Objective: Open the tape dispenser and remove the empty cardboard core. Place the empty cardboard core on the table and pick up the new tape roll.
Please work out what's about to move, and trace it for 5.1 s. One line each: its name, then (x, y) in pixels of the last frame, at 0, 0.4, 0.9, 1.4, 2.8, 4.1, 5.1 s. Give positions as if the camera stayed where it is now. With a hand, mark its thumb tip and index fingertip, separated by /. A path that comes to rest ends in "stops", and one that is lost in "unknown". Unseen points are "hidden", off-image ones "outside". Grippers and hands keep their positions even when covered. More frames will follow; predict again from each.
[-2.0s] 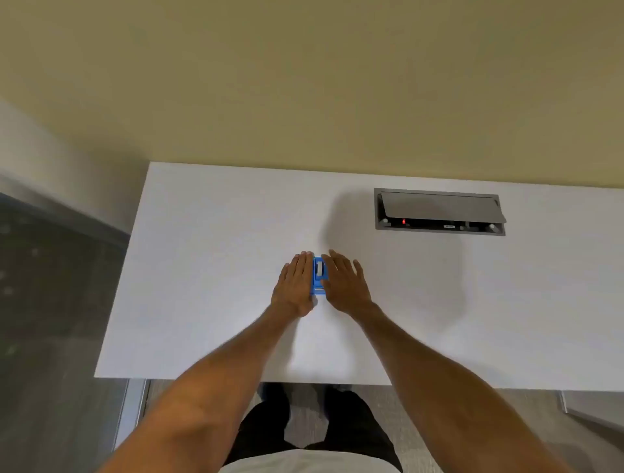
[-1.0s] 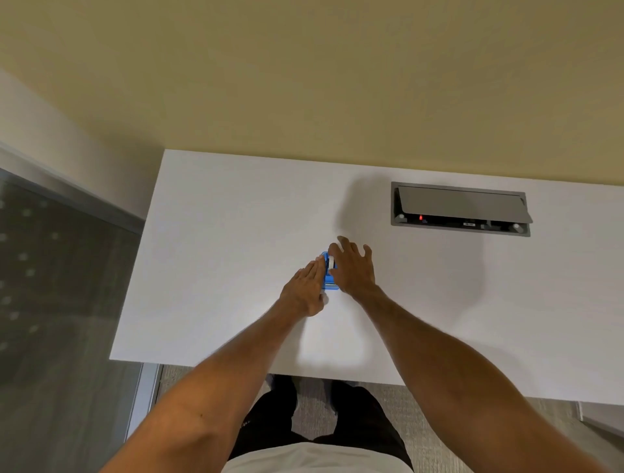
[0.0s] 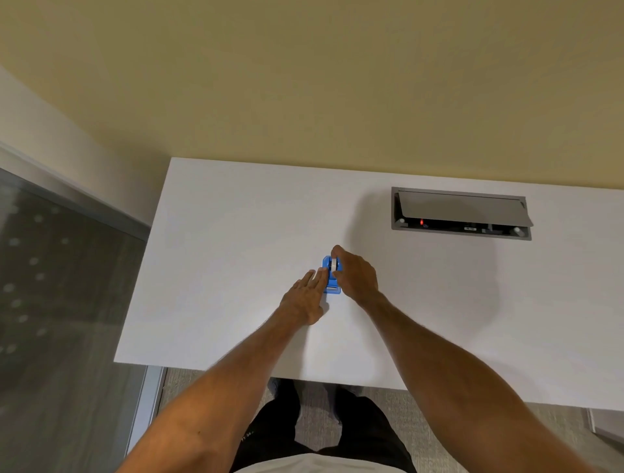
empty white cardboard tape core: (333, 264) (334, 265) (338, 259) (332, 253) (305, 252) (299, 252) (277, 255)
black dispenser spindle: hidden hidden (337, 259) (333, 253) (319, 256) (323, 251) (336, 256)
left hand: (318, 302)/(322, 266) (319, 304)/(323, 268) (327, 260)/(333, 264) (331, 257)/(341, 259) (310, 250)/(304, 249) (301, 258)/(303, 238) (330, 253)/(336, 255)
right hand: (333, 267)/(338, 256) (332, 269)/(338, 255) (344, 266)/(343, 253) (342, 258)/(339, 249) (327, 259)/(326, 254) (330, 254)/(326, 249) (373, 268)/(371, 256)

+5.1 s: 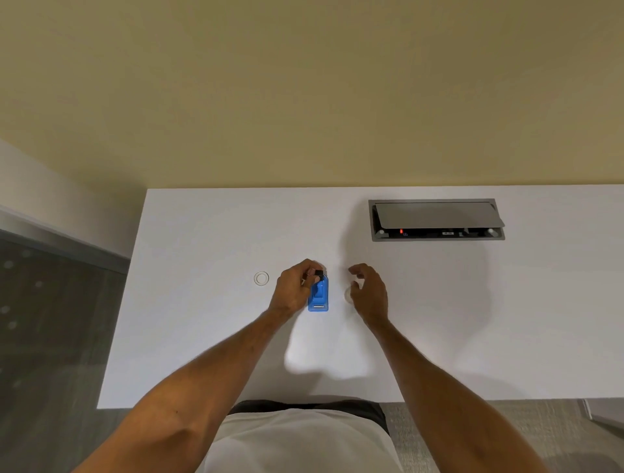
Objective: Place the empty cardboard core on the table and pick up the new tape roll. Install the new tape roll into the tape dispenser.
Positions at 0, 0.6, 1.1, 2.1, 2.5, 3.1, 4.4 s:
new clear tape roll: (350, 294) (350, 294) (348, 291) (326, 277) (321, 280) stops
right hand: (357, 283)/(354, 271) (349, 306)/(355, 278) (342, 296)/(351, 278) (327, 285)/(328, 264) (324, 287)/(327, 271) (320, 292)/(324, 274) (317, 286)/(321, 270)

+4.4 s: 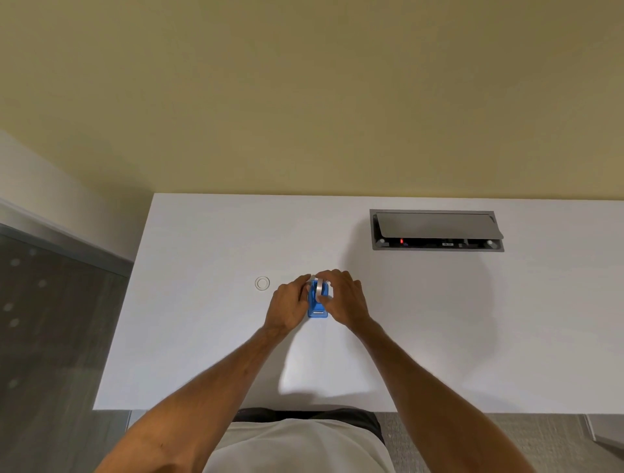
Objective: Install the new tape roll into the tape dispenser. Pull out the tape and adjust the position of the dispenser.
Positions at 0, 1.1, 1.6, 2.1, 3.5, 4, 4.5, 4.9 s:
left hand: (306, 284)/(309, 280) (311, 307)/(309, 277) (311, 304)/(309, 277) (311, 305)/(310, 277) (316, 292)/(318, 281) stops
right hand: (318, 291)/(322, 276) (321, 292)/(321, 279) (322, 291)/(320, 275) (321, 292)/(322, 278) (318, 288)/(320, 280) (321, 278)/(329, 284) stops

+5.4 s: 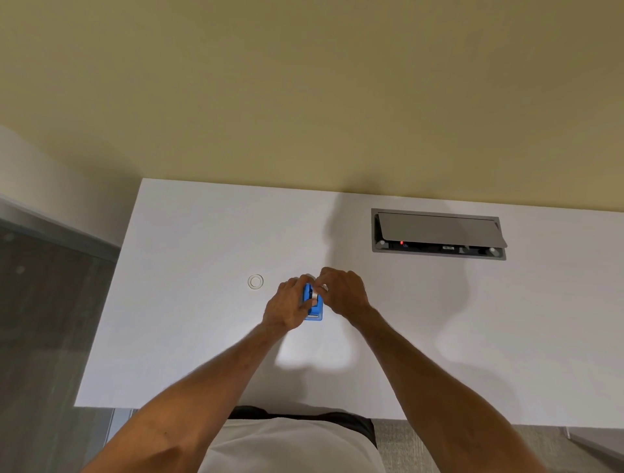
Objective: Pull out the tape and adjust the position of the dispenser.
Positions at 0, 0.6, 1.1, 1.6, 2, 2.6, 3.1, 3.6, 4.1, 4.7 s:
right hand: (315, 281)/(327, 287) (313, 279)/(325, 288) (312, 278)/(318, 280) stops

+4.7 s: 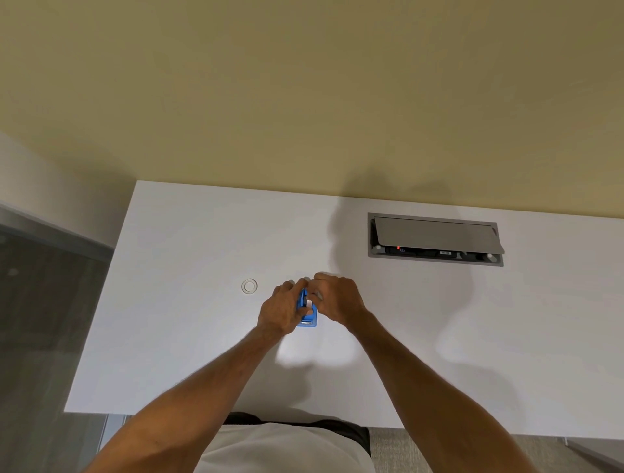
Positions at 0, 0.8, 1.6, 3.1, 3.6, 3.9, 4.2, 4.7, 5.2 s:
left hand: (311, 306)/(306, 285) (311, 306)/(306, 285) (313, 305)/(306, 285) (308, 306)/(304, 285) (305, 308)/(305, 282) (306, 311)/(306, 287) (296, 312)/(306, 287) (302, 305)/(307, 291) (302, 308)/(306, 293)
right hand: (309, 288)/(313, 286) (308, 291)/(314, 287) (308, 292)/(313, 292) (303, 296)/(309, 287) (306, 297)/(310, 284) (310, 294)/(315, 287) (326, 294)/(326, 297) (312, 300)/(303, 316) (305, 303)/(305, 314)

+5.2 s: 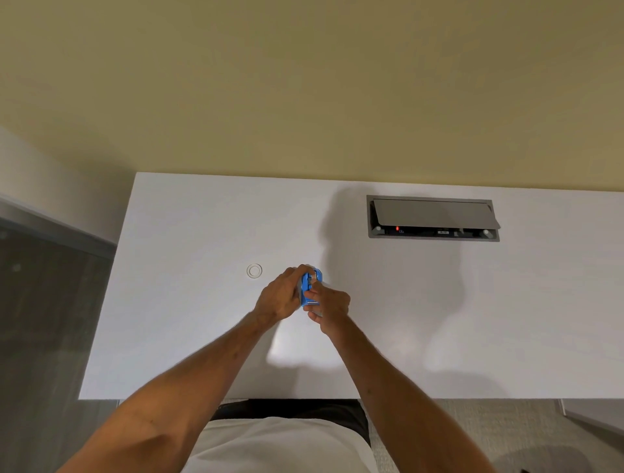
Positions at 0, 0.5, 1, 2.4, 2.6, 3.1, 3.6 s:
left hand: (308, 286)/(311, 273) (305, 288)/(310, 270) (312, 300)/(307, 268) (308, 303)/(305, 268) stops
right hand: (310, 282)/(310, 293) (303, 290)/(309, 294) (308, 292)/(311, 294) (314, 307)/(311, 311) (315, 308)/(312, 313) (315, 306)/(314, 310) (315, 304)/(324, 311)

